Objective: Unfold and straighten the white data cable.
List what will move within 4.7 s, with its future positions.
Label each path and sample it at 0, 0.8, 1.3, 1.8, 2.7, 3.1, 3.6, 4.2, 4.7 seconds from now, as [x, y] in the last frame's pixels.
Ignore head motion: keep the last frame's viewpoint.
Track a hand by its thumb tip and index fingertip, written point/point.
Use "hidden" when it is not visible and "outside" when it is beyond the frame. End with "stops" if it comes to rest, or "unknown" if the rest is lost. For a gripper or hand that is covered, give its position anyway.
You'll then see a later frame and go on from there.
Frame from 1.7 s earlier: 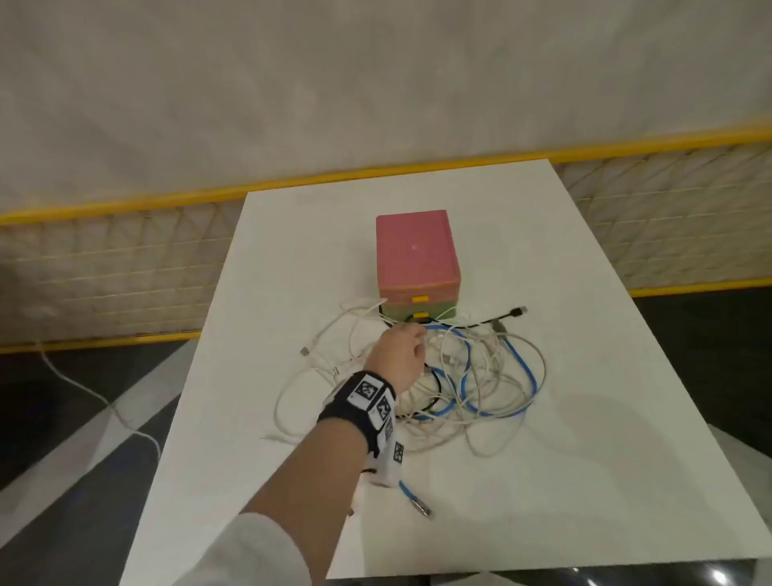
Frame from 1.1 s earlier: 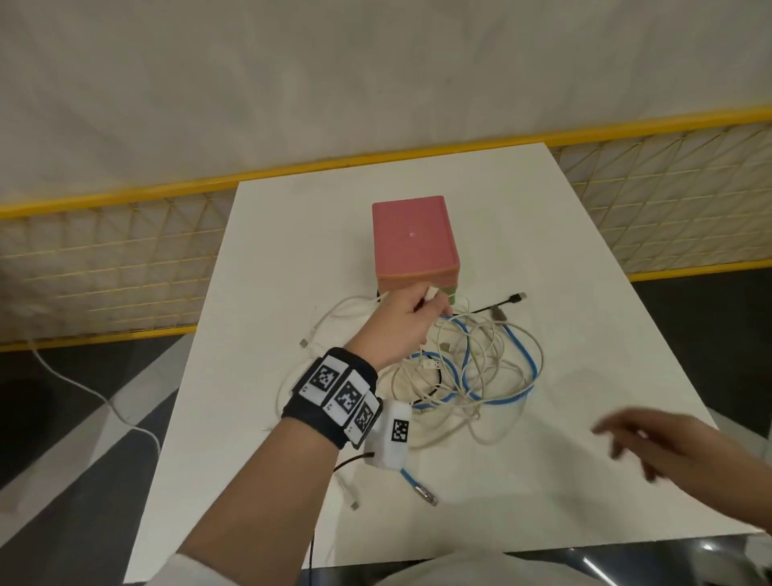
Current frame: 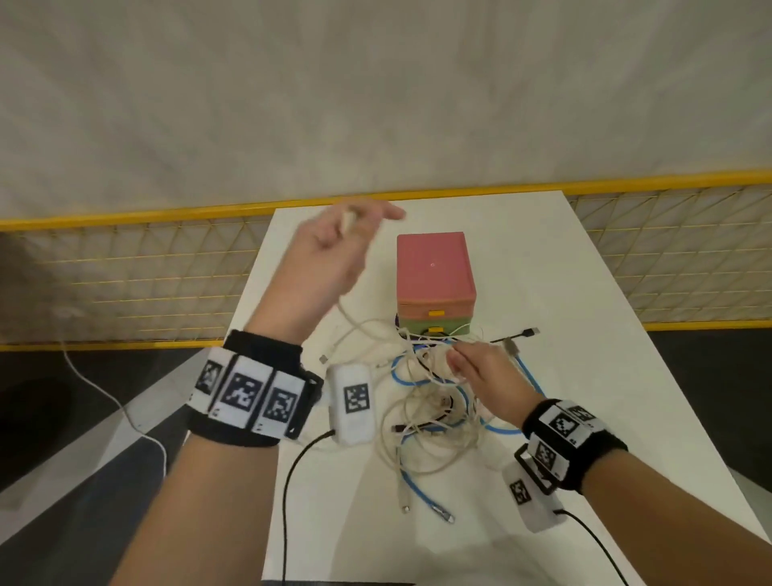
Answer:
bunch of white data cables: [392, 342] [412, 313] [443, 343] [406, 297] [318, 294] [320, 316] [339, 335] [364, 312] [382, 306]
left hand: [372, 202]/[397, 214] [449, 316]/[448, 323] [457, 307]/[453, 308] [366, 248]/[359, 199] [311, 261]/[305, 235] [339, 302]/[353, 318] [325, 294]/[344, 299] [343, 237]/[361, 267] [414, 287]/[415, 309]
right hand: [448, 350]/[459, 374] [452, 326]/[450, 343] [462, 314]/[449, 321] [453, 308]/[455, 321] [386, 256]/[381, 210] [399, 354]/[390, 349] [404, 332]/[403, 340] [388, 307]/[385, 327] [418, 289]/[420, 312]

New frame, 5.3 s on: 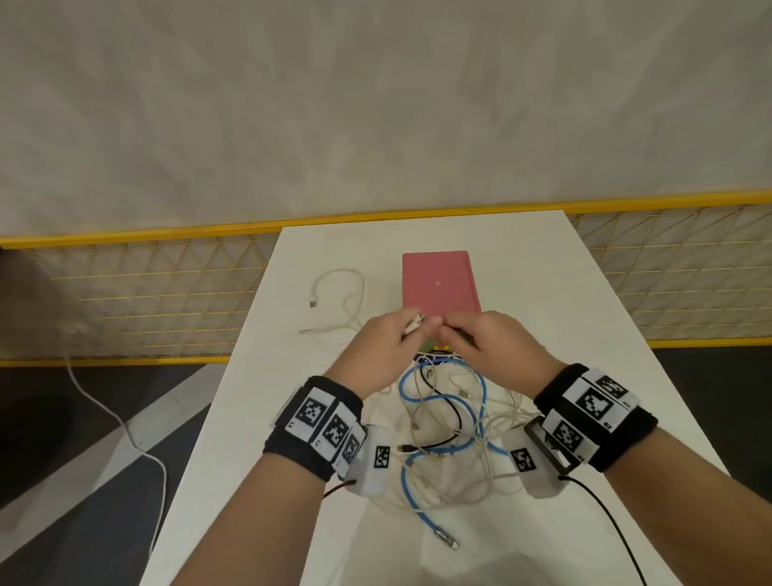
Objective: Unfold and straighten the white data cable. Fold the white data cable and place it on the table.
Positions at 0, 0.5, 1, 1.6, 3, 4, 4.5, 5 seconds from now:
bunch of white data cables: [410, 326] [409, 313] [378, 324] [377, 314] [347, 332] [310, 336] [323, 350] [323, 345]
left hand: [441, 321]/[433, 332] [428, 295]/[432, 284] [352, 277]/[353, 239] [361, 278]/[334, 253] [363, 312]/[350, 290] [277, 309]/[287, 315] [291, 314]/[297, 322] [291, 317]/[309, 321]
right hand: [437, 329]/[439, 347] [439, 312]/[441, 330] [447, 331]/[447, 351] [462, 329]/[462, 349] [362, 301]/[358, 306] [346, 242]/[322, 217] [363, 416]/[351, 423] [357, 339]/[351, 340]

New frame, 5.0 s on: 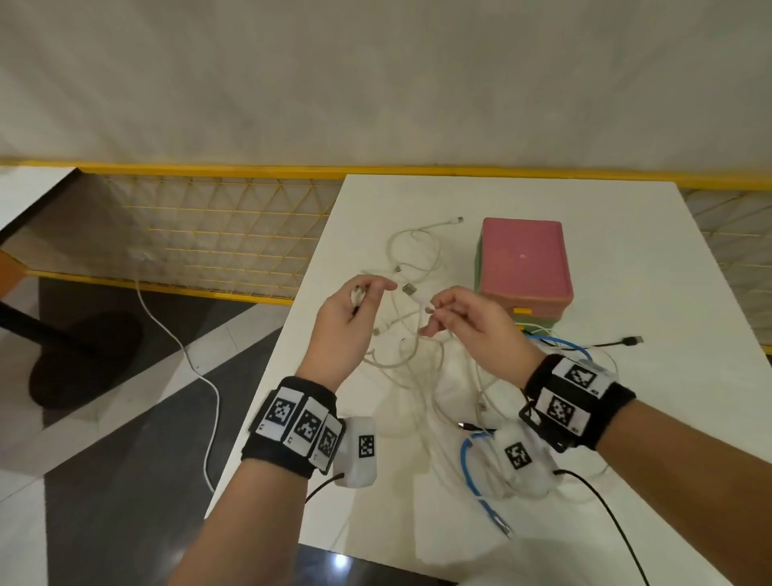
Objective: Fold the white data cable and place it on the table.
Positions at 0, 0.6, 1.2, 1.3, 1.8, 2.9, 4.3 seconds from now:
bunch of white data cables: [404, 314] [397, 282] [415, 265] [412, 264] [458, 280] [457, 278] [426, 282]
left hand: [375, 280]/[393, 286] [335, 174]/[340, 213] [401, 205]/[397, 224] [389, 212]/[378, 211] [489, 261]/[477, 273] [462, 248]/[466, 246] [443, 269]/[442, 274]
right hand: [439, 311]/[433, 312] [496, 317]/[493, 336] [522, 289]/[517, 311] [524, 298]/[517, 319] [530, 299]/[516, 315] [548, 291]/[536, 307] [504, 346]/[494, 352]

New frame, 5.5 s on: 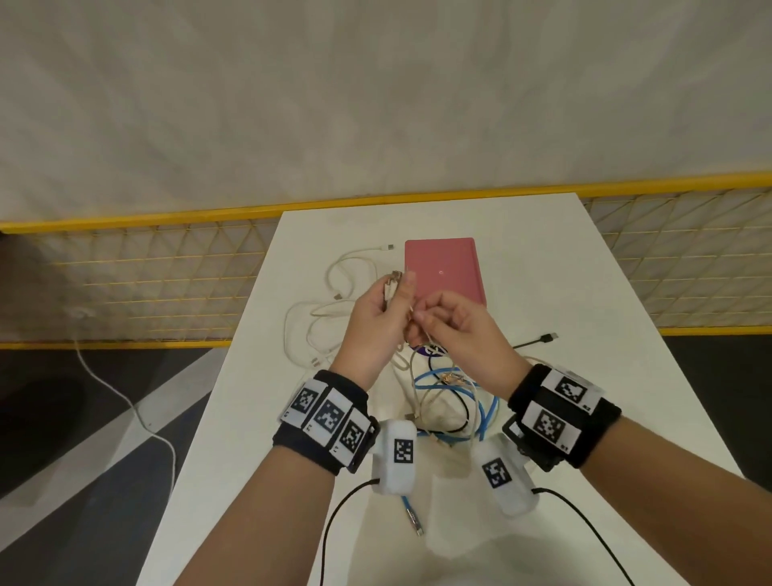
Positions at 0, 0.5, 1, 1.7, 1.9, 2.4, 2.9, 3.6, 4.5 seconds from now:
bunch of white data cables: [350, 308] [356, 311] [342, 300] [348, 296] [342, 307] [358, 296] [364, 292] [345, 302] [346, 306]
left hand: [411, 271]/[415, 299] [369, 250]/[354, 261] [304, 227]/[308, 246] [342, 247]/[334, 254] [443, 308]/[432, 306] [392, 276]/[386, 247] [372, 260]/[369, 243] [420, 297]/[412, 303] [377, 296]/[368, 300]
right hand: [419, 317]/[412, 315] [453, 326]/[449, 342] [463, 325]/[461, 345] [462, 316]/[457, 338] [441, 306]/[433, 323] [446, 314]/[440, 336] [451, 322]/[448, 343] [447, 324]/[438, 345] [384, 313]/[383, 318]

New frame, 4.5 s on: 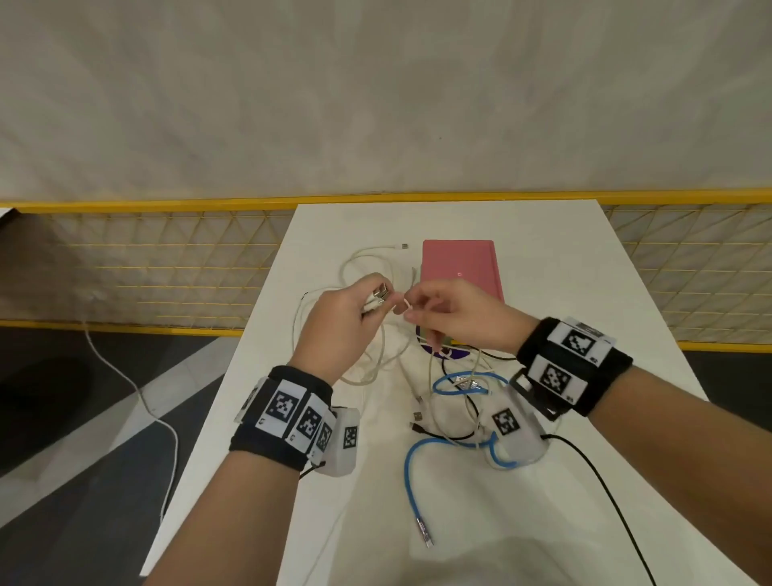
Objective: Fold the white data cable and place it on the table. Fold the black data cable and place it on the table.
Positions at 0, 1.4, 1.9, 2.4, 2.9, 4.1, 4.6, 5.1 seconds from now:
bunch of white data cables: [368, 304] [361, 312] [370, 297] [381, 305] [393, 302] [391, 301] [385, 303] [363, 309]
left hand: [400, 296]/[391, 300] [355, 279]/[359, 288] [384, 272]/[394, 286] [439, 297]/[438, 282] [391, 262]/[387, 267] [404, 274]/[396, 277] [401, 282]/[387, 294] [372, 289]/[327, 237]
right hand: [407, 314]/[404, 319] [407, 325]/[401, 335] [413, 347]/[412, 371] [479, 331]/[476, 346] [496, 332]/[491, 354] [485, 323]/[475, 340] [468, 332]/[458, 339] [403, 225]/[384, 176]

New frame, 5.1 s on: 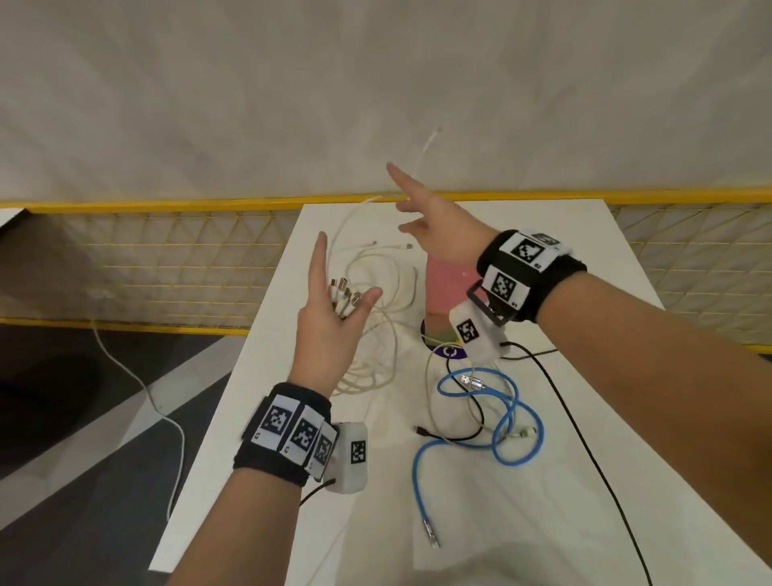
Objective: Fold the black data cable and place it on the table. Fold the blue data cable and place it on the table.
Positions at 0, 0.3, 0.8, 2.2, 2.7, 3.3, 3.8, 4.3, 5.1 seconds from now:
bunch of white data cables: [368, 308] [360, 314] [358, 325] [384, 322] [378, 314] [392, 317] [372, 312] [364, 317] [374, 322]
black data cable: [473, 399] [473, 399] [456, 384] [427, 365] [456, 333] [434, 308] [354, 303] [341, 285] [361, 320]
left hand: [377, 289]/[333, 237] [381, 301]/[379, 309] [398, 320]/[391, 350] [370, 261]/[347, 291] [428, 289]/[413, 310] [417, 278]/[401, 300] [438, 319]/[426, 325] [392, 310]/[374, 270] [423, 315]/[415, 351]
right hand: [408, 225]/[389, 176] [410, 361]/[406, 366] [419, 428]/[422, 420] [483, 365]/[477, 383] [472, 341]/[463, 354] [480, 339]/[468, 350] [440, 330]/[432, 324] [418, 308]/[406, 305] [474, 383]/[472, 385]

